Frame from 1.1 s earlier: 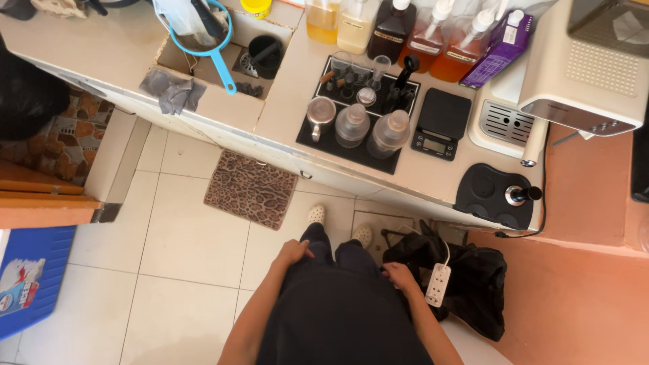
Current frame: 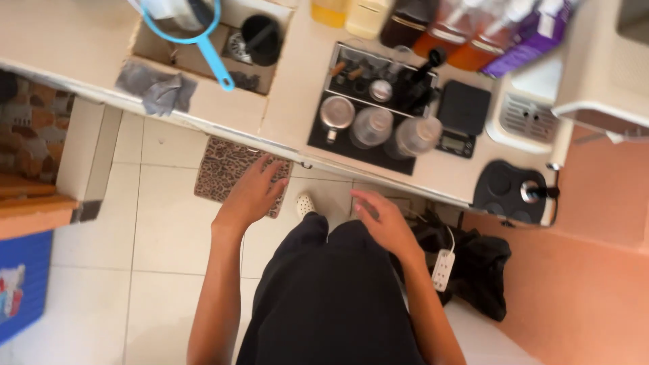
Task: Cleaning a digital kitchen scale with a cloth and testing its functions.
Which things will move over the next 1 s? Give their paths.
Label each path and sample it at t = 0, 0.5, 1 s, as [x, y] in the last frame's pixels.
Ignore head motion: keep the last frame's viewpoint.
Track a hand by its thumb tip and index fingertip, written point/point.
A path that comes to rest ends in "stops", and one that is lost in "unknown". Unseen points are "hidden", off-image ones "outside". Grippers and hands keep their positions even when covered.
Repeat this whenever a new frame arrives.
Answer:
gray cloth: [165, 94] [165, 94] [134, 112]
left hand: [284, 180]/[279, 161] [226, 210]/[218, 200] [141, 196]/[135, 191]
right hand: [356, 207]/[351, 190] [246, 169]/[233, 161] [162, 123]/[150, 115]

